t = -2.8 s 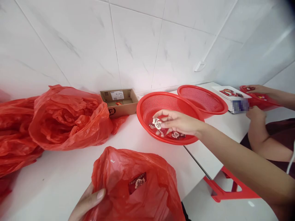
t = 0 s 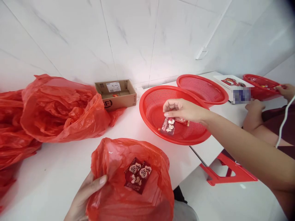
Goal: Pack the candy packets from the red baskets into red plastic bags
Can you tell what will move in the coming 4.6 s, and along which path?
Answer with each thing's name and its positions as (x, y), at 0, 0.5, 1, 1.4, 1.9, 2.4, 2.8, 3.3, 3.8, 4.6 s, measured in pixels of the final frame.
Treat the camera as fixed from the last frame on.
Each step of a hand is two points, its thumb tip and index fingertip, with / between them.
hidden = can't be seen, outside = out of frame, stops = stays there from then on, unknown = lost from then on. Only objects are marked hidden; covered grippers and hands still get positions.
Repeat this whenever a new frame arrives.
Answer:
dark red candy packet: (168, 126) (134, 168) stops
red and gold candy packet: (182, 121) (182, 121) (182, 121) (164, 125) (155, 130) (141, 158) stops
small orange candy: (159, 130) (159, 130) (159, 130) (159, 130) hidden hidden hidden (161, 117) (135, 172) (135, 172)
right hand: (165, 115)/(166, 113) (163, 113)/(160, 108) (173, 115)/(170, 112) (164, 129)/(162, 122) (155, 129)/(154, 123) (152, 153)/(144, 147) unknown

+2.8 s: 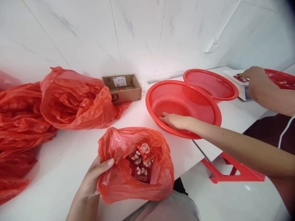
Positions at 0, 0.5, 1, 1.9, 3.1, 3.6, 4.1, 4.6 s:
red plastic bag: (136, 165) (135, 166) (136, 165) (136, 166) (146, 156) (150, 154) (143, 187) (138, 187)
small orange candy: hidden (165, 109) (140, 157) (140, 157) hidden hidden hidden hidden

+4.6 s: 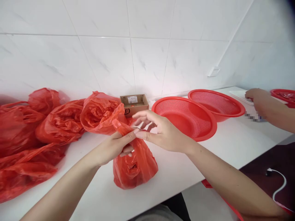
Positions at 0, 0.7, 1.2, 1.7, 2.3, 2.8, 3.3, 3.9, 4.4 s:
red plastic bag: (135, 165) (137, 156) (135, 161) (134, 163) (134, 169) (135, 156) (136, 160) (132, 160) (134, 159)
left hand: (141, 130)/(136, 144) (132, 145)/(134, 147) (122, 148)/(128, 145) (113, 150)/(121, 150) (120, 148)/(123, 153) (126, 150)/(129, 146) (121, 156)/(126, 152) (111, 148)/(108, 158) (111, 145)/(110, 143)
right hand: (137, 133)/(132, 121) (141, 132)/(133, 130) (146, 139)/(149, 146) (141, 148)/(148, 145) (147, 156)/(147, 160) (143, 146)/(141, 148) (145, 147)/(144, 150) (155, 155)/(152, 154) (158, 145)/(156, 144)

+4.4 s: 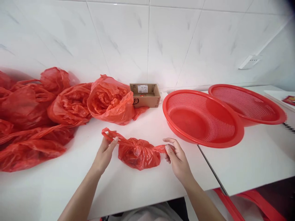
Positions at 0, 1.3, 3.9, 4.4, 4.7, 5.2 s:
red plastic bag: (138, 154) (119, 164) hidden hidden hidden (111, 160)
red plastic basket: (203, 118) (203, 118) (210, 117) (211, 111) (209, 114) (209, 114)
left hand: (115, 136)/(115, 133) (123, 150)/(122, 152) unknown
right hand: (167, 145)/(164, 142) (148, 154)/(146, 154) (189, 136)/(184, 128) (180, 116)/(179, 109) (160, 133)/(157, 131) (157, 139)/(154, 138)

